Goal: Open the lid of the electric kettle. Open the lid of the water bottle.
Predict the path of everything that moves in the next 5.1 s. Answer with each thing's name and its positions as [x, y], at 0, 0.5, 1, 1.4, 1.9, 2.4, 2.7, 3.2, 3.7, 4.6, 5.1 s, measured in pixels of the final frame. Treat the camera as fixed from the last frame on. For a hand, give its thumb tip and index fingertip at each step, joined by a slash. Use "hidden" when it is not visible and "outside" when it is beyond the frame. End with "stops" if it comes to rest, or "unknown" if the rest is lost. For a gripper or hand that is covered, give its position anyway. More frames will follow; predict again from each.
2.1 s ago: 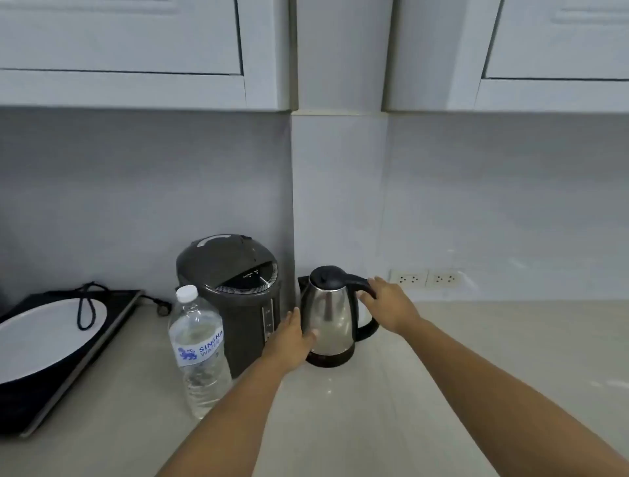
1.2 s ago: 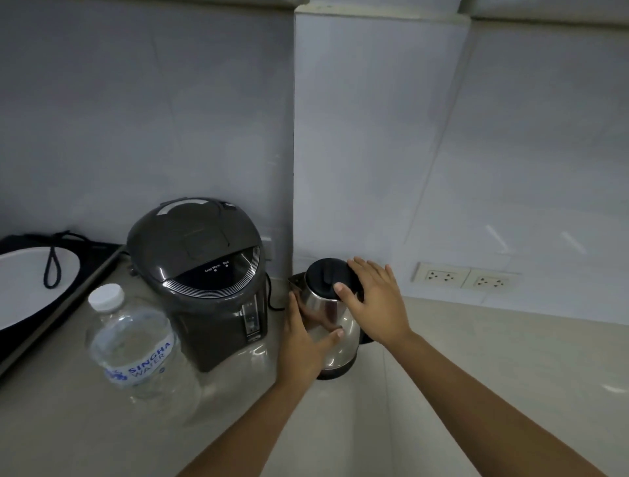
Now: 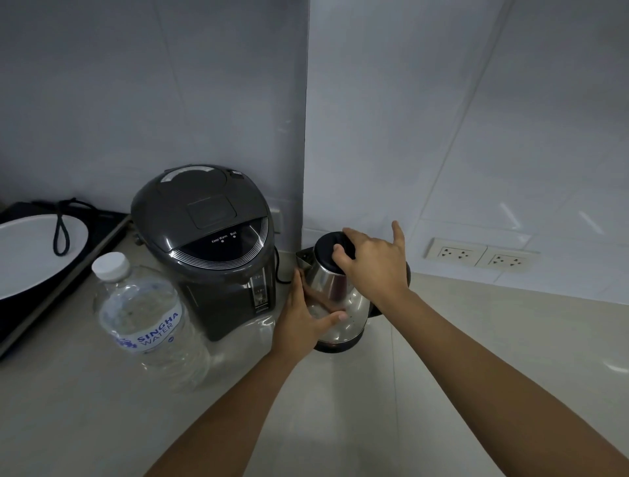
stainless steel electric kettle: [335, 293] [336, 294] [338, 296] [340, 297] [339, 295] [340, 294] [349, 307] [307, 407] [305, 427] [296, 431] [296, 431]
left hand: [349, 314]/[295, 267] [346, 316]/[296, 269] [343, 318]/[298, 271] [342, 319]/[299, 271] [341, 318]/[298, 270] [343, 321]/[300, 267] [350, 348]/[313, 281] [303, 460]/[269, 361] outside/[257, 380] [123, 463]/[106, 424] [138, 371]/[113, 329]
right hand: [341, 241]/[349, 235] [342, 241]/[338, 231] [344, 232]/[349, 203] [406, 228]/[406, 202] [400, 269]/[443, 245] [374, 283]/[401, 254] [389, 306]/[423, 277] [343, 425]/[405, 376] [335, 455]/[408, 389] [242, 469]/[254, 415] [126, 299]/[159, 267]

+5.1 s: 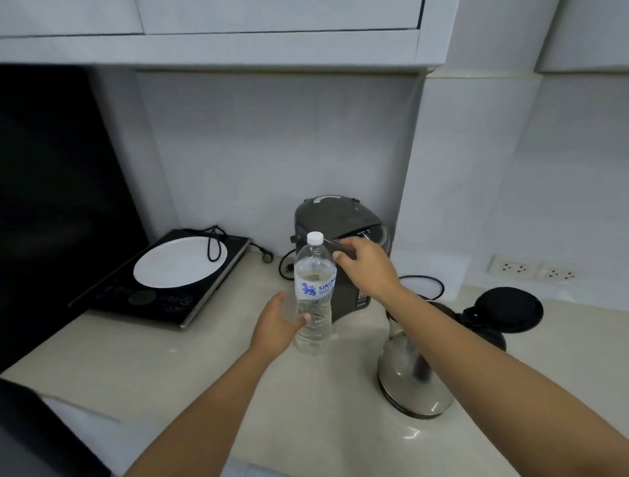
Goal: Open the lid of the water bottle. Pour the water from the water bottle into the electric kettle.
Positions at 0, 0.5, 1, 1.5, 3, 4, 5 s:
clear plastic water bottle: [314, 294] [315, 290] [316, 294] [322, 330] [320, 327] [323, 321] [470, 406]
white bottle cap: [314, 238] [316, 237] [317, 246] [323, 273] [354, 346] hidden hidden
left hand: [309, 316]/[283, 294] [327, 311]/[306, 290] [325, 316]/[307, 302] [332, 356]/[317, 329] [331, 354]/[315, 336] [339, 323]/[311, 277] [471, 367]/[437, 322]
right hand: [334, 251]/[340, 240] [305, 235]/[319, 238] [314, 245]/[314, 250] [311, 275]/[317, 268] [349, 348]/[353, 339] [295, 352]/[335, 323] [436, 434]/[481, 380]

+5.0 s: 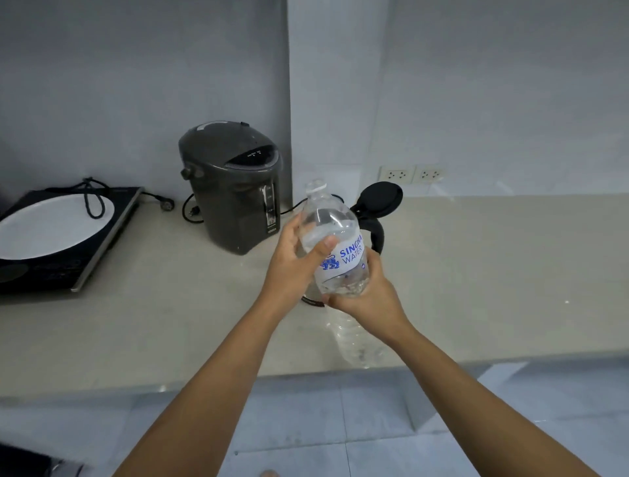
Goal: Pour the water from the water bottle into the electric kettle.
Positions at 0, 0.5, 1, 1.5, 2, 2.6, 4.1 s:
stainless steel electric kettle: [366, 236] [366, 236] [334, 253] [335, 255] [331, 256] stops
clear plastic water bottle: [340, 268] [396, 294] [407, 283] [415, 275] [417, 273] stops
left hand: [335, 236]/[313, 212] [325, 254]/[279, 233] [335, 255]/[297, 234] [337, 256]/[298, 234] [335, 259]/[296, 235] [335, 259]/[296, 236] [339, 262]/[304, 244]
right hand: [321, 297]/[349, 248] [379, 311]/[390, 253] [397, 296]/[398, 236] [408, 289]/[401, 234] [409, 287]/[402, 233] [411, 286]/[401, 232] [417, 281]/[403, 229]

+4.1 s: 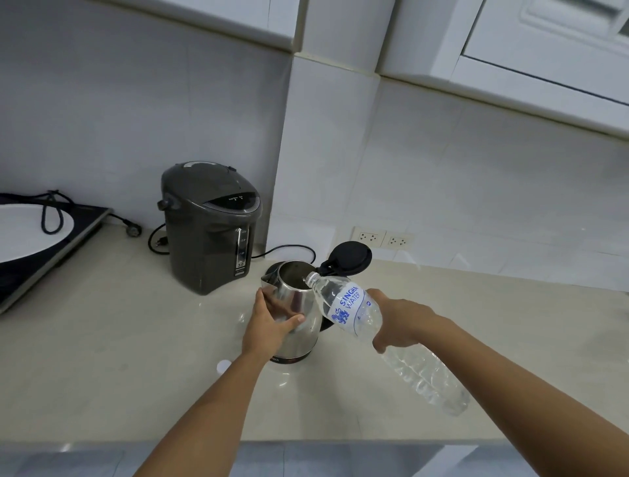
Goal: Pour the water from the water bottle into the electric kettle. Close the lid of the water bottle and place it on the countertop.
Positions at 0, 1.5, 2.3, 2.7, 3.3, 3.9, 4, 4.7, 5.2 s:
clear plastic water bottle: [377, 335] [377, 333] [377, 334] [362, 354] [270, 329] [179, 275] [177, 276] [173, 260] [174, 262]
white bottle cap: [224, 367] [224, 367] [224, 367] [208, 352] [182, 329] [122, 257] [125, 244] [170, 198] [171, 200]
left hand: [304, 317]/[271, 294] [302, 319]/[266, 290] [302, 320]/[264, 291] [272, 358]/[259, 325] [183, 333]/[186, 319] [127, 263]/[132, 246] [129, 252]/[136, 235] [172, 204]/[182, 193] [169, 204]/[185, 201]
right hand: [377, 348]/[369, 293] [379, 347]/[369, 292] [376, 349]/[370, 292] [350, 369]/[364, 314] [256, 354]/[280, 294] [158, 297]/[195, 262] [158, 295]/[193, 264] [150, 280]/[185, 248] [155, 278]/[186, 255]

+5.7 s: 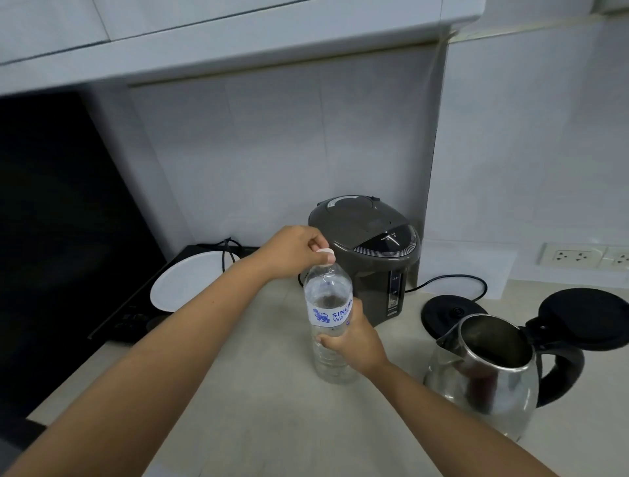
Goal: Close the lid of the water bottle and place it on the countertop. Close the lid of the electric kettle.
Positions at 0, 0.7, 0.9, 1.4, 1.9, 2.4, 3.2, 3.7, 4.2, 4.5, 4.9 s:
stainless steel electric kettle: [486, 375] [486, 375] [486, 375] [486, 375] [486, 375] [495, 386] [494, 382] [485, 381] [481, 382] [481, 379] [487, 374]
left hand: [333, 258]/[328, 251] [329, 257]/[337, 254] [329, 256]/[340, 254] [352, 296]/[358, 274] [502, 391]/[449, 355] [533, 407]/[461, 358] [530, 411]/[461, 357] [524, 411]/[458, 359] [521, 410]/[460, 353] [519, 413]/[457, 353] [518, 406]/[455, 353]
right hand: [315, 337]/[340, 305] [315, 340]/[340, 305] [315, 344]/[339, 304] [405, 377]/[414, 336] [599, 397]/[611, 362] [599, 366]/[622, 324] [536, 304]/[531, 295] [502, 326]/[479, 305] [480, 350]/[471, 320] [539, 343]/[551, 301] [558, 348]/[572, 336]

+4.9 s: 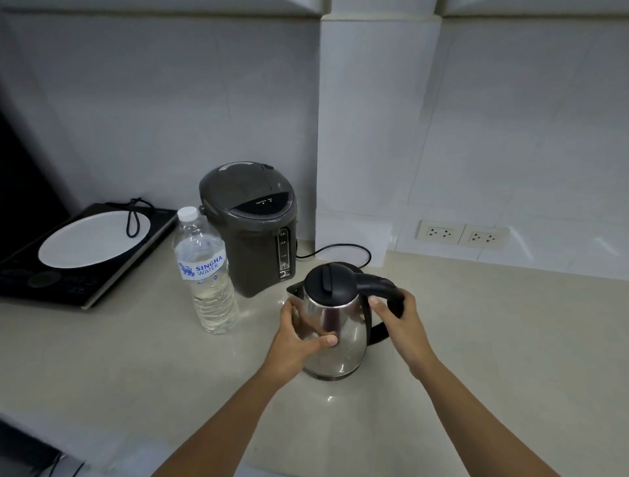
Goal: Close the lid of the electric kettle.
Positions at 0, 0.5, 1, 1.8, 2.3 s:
stainless steel electric kettle: [333, 322] [346, 258] stops
left hand: [337, 342]/[307, 304] [349, 264]/[319, 238] [351, 257]/[318, 234] [345, 262]/[317, 236] [342, 263]/[316, 236]
right hand: [371, 297]/[386, 289] [381, 227]/[391, 225] [374, 227]/[388, 226] [393, 217]/[384, 227] [387, 215]/[382, 233]

